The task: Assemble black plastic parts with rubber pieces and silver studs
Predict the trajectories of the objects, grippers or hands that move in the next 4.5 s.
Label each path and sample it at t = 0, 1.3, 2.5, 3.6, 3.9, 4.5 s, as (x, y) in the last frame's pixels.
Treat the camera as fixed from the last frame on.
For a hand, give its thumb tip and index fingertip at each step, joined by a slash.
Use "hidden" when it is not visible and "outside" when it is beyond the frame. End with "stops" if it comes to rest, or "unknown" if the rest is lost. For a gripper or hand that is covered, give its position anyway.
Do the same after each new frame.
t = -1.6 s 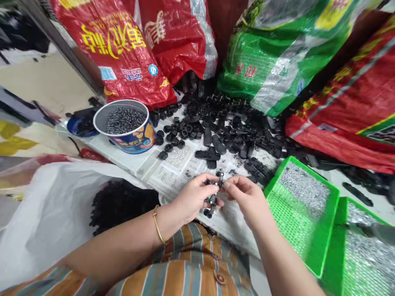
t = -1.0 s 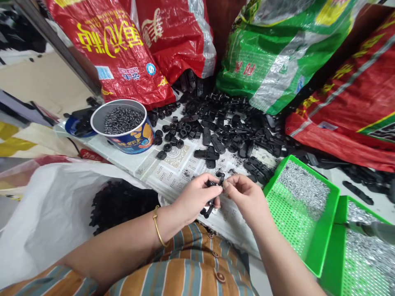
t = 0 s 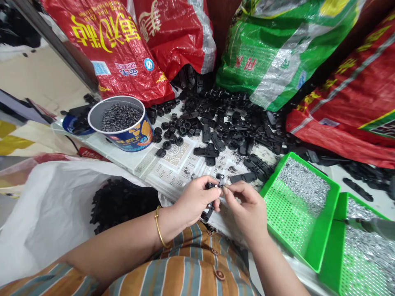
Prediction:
black plastic arm assembly with round rubber tips: (214, 197) (205, 184) (212, 180) (212, 177) (215, 181) (219, 180)
left hand: (220, 192)/(220, 187) (213, 177)/(210, 179) (224, 177)/(221, 175) (222, 182)/(218, 178) (219, 180)/(218, 179) (221, 182)/(221, 181)
right hand: (224, 190)/(225, 193) (245, 163)/(242, 164) (228, 184)/(225, 185) (225, 186)/(224, 187) (227, 186)/(229, 192) (223, 187)/(228, 193)

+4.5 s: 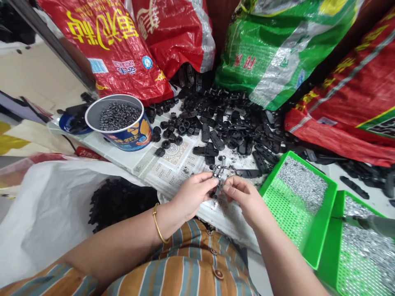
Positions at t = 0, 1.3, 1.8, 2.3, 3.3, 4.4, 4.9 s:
black plastic arm assembly with round rubber tips: (218, 179) (229, 186) (236, 187) (243, 188) (232, 195) (232, 197) (229, 196)
left hand: (221, 181)/(221, 180) (225, 191)/(230, 185) (202, 124)/(207, 123) (197, 100)/(195, 99) (230, 185)/(227, 175) (222, 174)/(224, 176) (224, 180)/(226, 178)
right hand: (223, 186)/(227, 192) (230, 174)/(223, 173) unknown

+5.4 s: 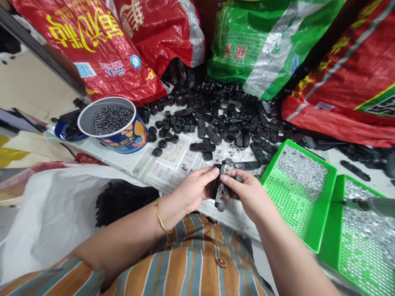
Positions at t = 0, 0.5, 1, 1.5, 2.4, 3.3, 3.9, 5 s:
left hand: (219, 171)/(223, 174) (220, 170)/(223, 175) (221, 168)/(223, 173) (222, 169)/(225, 173) (225, 187)/(231, 172) (224, 176)/(227, 165) (218, 174)/(221, 161) (222, 178)/(226, 169)

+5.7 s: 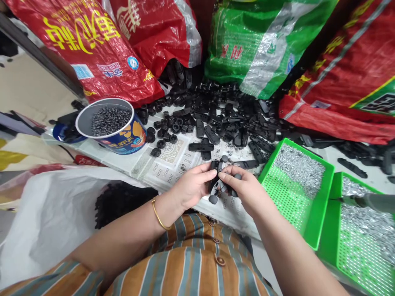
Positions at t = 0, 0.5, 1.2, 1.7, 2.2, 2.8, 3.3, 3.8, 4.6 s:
black plastic arm assembly with round rubber tips: (222, 180) (223, 181) (218, 180) (214, 182) (209, 181) (212, 166) (205, 158) (214, 166) (212, 163)
black plastic base shell: (214, 177) (215, 178) (215, 180) (212, 179) (207, 180) (209, 164) hidden hidden hidden
flat black plastic cover plate: hidden hidden hidden hidden hidden (249, 146) (214, 168) (213, 168) (216, 165)
left hand: (218, 173)/(222, 167) (224, 184)/(226, 169) (223, 183)/(225, 168) (217, 179)/(215, 161) (215, 174)/(211, 163) (215, 163)/(209, 153) (210, 165)/(204, 150) (210, 163)/(203, 156) (211, 159)/(207, 155)
right hand: (218, 173)/(220, 177) (220, 175)/(223, 177) (218, 175)/(224, 175) (223, 172)/(222, 167) (267, 137)/(268, 136) (259, 149)/(257, 147) (225, 170)/(230, 173) (223, 170)/(227, 174) (231, 173)/(226, 170)

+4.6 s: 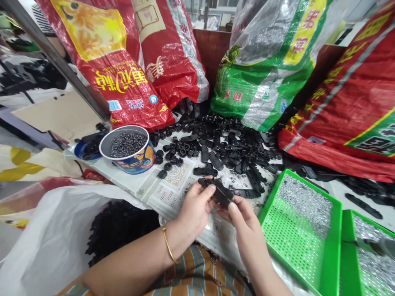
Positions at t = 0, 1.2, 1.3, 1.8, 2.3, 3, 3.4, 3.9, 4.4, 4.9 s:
black plastic arm assembly with round rubber tips: (216, 191) (234, 206) (236, 209) (236, 214) (247, 228) (258, 240) (263, 237) stops
black plastic base shell: hidden (233, 216) (235, 219) (235, 224) (245, 237) hidden hidden hidden hidden hidden
flat black plastic cover plate: (220, 193) (234, 210) (236, 213) (235, 218) (245, 231) (262, 237) (267, 234) stops
grey electric screwdriver: (384, 251) (384, 251) (384, 251) (384, 251) (384, 251) hidden outside outside hidden hidden
left hand: (215, 187)/(211, 182) (225, 214)/(225, 210) (227, 216)/(225, 215) (228, 225)/(223, 221) (243, 241)/(240, 239) (267, 235)/(262, 237) (272, 233)/(265, 233) (274, 233)/(265, 233) (275, 233)/(268, 235) (276, 234)/(269, 236)
right hand: (234, 203)/(229, 199) (248, 221)/(249, 217) (249, 222)/(249, 218) (250, 226)/(248, 220) (258, 240)/(258, 237) outside outside outside/(394, 238) unknown

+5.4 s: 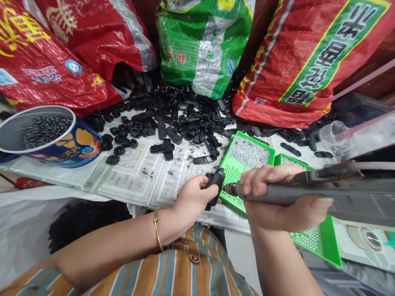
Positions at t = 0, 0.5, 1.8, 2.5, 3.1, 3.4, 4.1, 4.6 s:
black plastic arm assembly with round rubber tips: (213, 189) (214, 187) (212, 197) (215, 197) (214, 195) (217, 178) (242, 171) (218, 173)
flat black plastic cover plate: (215, 187) (217, 185) (215, 196) (216, 198) (215, 197) (218, 181) (241, 176) (221, 173)
grey electric screwdriver: (330, 192) (346, 213) (365, 186) (333, 180) hidden (347, 163) (329, 166) (351, 177)
left hand: (220, 187)/(217, 188) (222, 187)/(219, 188) (223, 187)/(219, 184) (223, 188)/(219, 184) (225, 188)/(220, 183) (224, 174)/(222, 166) (232, 189)/(231, 191) (217, 181)/(211, 188)

